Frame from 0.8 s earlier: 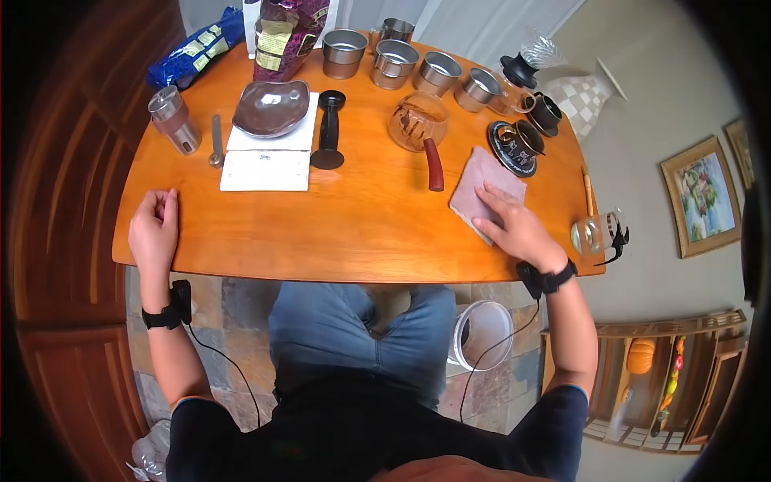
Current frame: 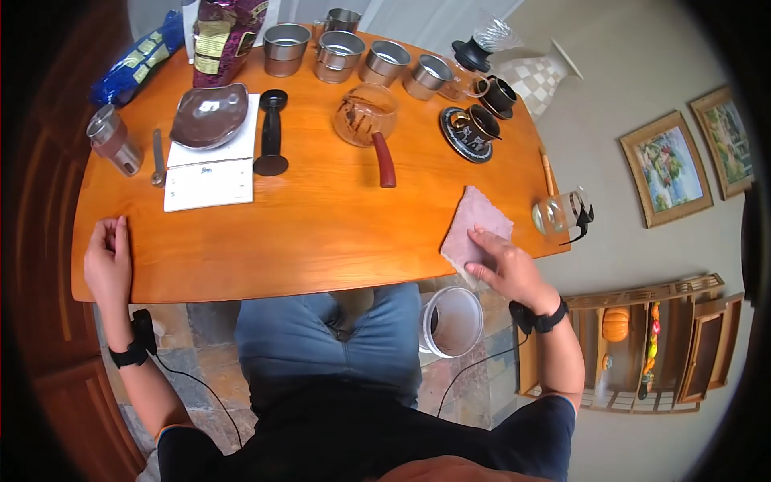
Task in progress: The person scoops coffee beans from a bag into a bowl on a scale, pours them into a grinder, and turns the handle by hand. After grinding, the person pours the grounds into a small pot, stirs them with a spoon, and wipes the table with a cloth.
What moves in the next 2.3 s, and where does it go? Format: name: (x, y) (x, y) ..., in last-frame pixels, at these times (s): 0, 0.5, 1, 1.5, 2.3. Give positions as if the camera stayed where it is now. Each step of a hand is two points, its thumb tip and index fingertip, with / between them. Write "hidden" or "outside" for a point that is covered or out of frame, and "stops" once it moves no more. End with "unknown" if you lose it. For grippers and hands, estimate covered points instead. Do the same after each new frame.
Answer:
pink cloth: (475, 231) (499, 182) (509, 159) (507, 160) (513, 155)
right hand: (472, 268)/(475, 232) (492, 194)/(504, 180) (512, 186)/(503, 166) (497, 174)/(500, 169) (492, 175)/(504, 159)

